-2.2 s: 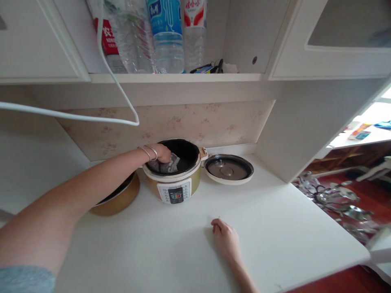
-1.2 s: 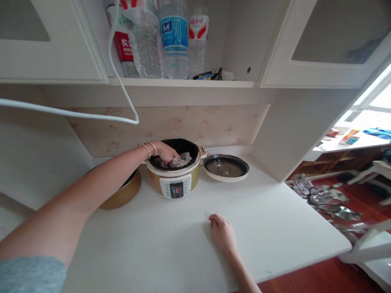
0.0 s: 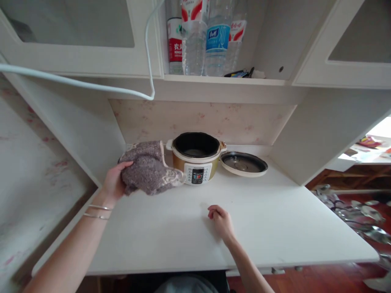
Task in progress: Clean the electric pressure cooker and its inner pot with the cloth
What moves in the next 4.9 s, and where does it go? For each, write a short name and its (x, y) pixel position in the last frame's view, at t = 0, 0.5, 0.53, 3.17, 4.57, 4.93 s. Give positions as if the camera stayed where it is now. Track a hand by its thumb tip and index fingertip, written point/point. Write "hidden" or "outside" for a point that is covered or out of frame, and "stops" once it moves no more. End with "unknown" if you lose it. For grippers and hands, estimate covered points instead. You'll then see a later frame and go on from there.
gray-brown patterned cloth: (160, 173) (139, 216) (139, 217) (147, 205) stops
gold inner pot with black lining: (145, 164) (145, 164) (145, 164) (196, 139) (197, 145) (197, 145)
right hand: (215, 214)/(208, 211) (183, 206)/(180, 202) (180, 204)/(177, 200) (210, 143)/(208, 146) (247, 164)/(243, 161) (259, 169)/(251, 164)

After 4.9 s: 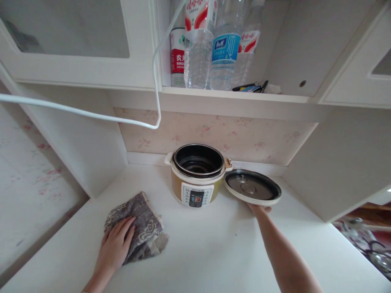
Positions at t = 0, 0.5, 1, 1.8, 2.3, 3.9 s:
gray-brown patterned cloth: (138, 228) (138, 227) (134, 226) (132, 235) (131, 233) (137, 224)
white and brown pressure cooker lid: (252, 187) (263, 190) (242, 179) (202, 158) (193, 157) hidden
right hand: (272, 196)/(261, 186) (276, 195)/(269, 186) unknown

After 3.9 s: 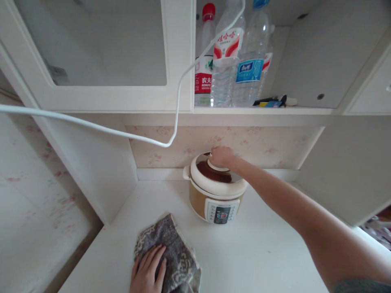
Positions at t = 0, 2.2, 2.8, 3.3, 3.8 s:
gray-brown patterned cloth: (168, 254) (178, 273) (175, 259) (258, 249) (257, 171)
left hand: (164, 263)/(165, 248) (185, 170)/(188, 174) (186, 171)/(188, 174) unknown

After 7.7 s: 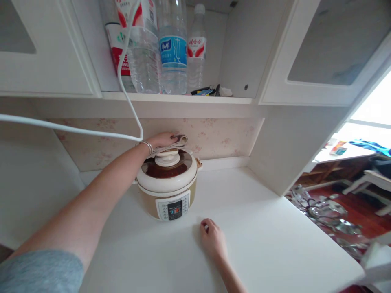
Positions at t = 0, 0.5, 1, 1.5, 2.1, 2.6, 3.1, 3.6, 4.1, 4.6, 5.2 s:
gray-brown patterned cloth: (173, 144) (185, 160) (141, 161) (171, 143) (188, 159) (155, 168) (173, 179) (191, 159) (164, 141) (146, 160) (197, 175)
left hand: (179, 139)/(177, 139) (207, 175)/(205, 174) (143, 158)/(144, 155) (175, 137)/(173, 140) (208, 179)/(206, 180) (165, 190)/(170, 185) (176, 205)/(184, 200) (128, 177)/(135, 173) (128, 177)/(134, 172) (128, 183)/(130, 178) (127, 178)/(133, 172)
right hand: (204, 226)/(201, 227) (205, 227)/(202, 228) (203, 228)/(200, 229) (204, 227)/(201, 229) (205, 226)/(202, 228) (206, 217)/(202, 219) (166, 166)/(170, 156) (195, 144)/(195, 146) (143, 141)/(144, 143) (117, 185)/(120, 185) (188, 148)/(188, 149)

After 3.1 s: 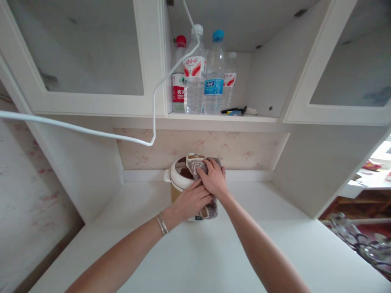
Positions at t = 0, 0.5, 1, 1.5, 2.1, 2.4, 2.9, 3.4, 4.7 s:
gray-brown patterned cloth: (205, 179) (214, 165) (191, 147) (179, 160) (218, 179) (210, 179) (191, 179) (205, 174) (194, 247)
left hand: (208, 200)/(214, 198) (167, 175)/(171, 173) (167, 174)/(170, 172) (166, 180)/(166, 176) (167, 175)/(169, 171) (167, 175)/(169, 171) (167, 177)/(170, 173) (167, 176)/(170, 172) (181, 239)/(187, 227)
right hand: (200, 168)/(202, 160) (220, 153)/(219, 155) (177, 147)/(178, 149) (164, 178)/(165, 179) (214, 155)/(214, 157) (216, 165)/(215, 165) (164, 189)/(163, 189) (199, 188)/(193, 183) unknown

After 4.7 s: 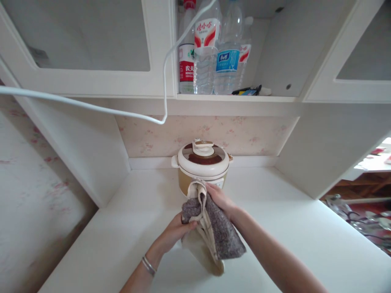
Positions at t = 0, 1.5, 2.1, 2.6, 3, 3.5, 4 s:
gray-brown patterned cloth: (211, 226) (285, 233) stops
gold and white electric pressure cooker body: (202, 179) (202, 179) (203, 184) (226, 186) (257, 185) (253, 183) (253, 183)
left hand: (195, 220)/(198, 209) (167, 179)/(170, 177) (180, 171)/(181, 166) (207, 182)/(202, 173) (240, 181)/(233, 170) (211, 209)/(215, 209) (193, 222)/(198, 223)

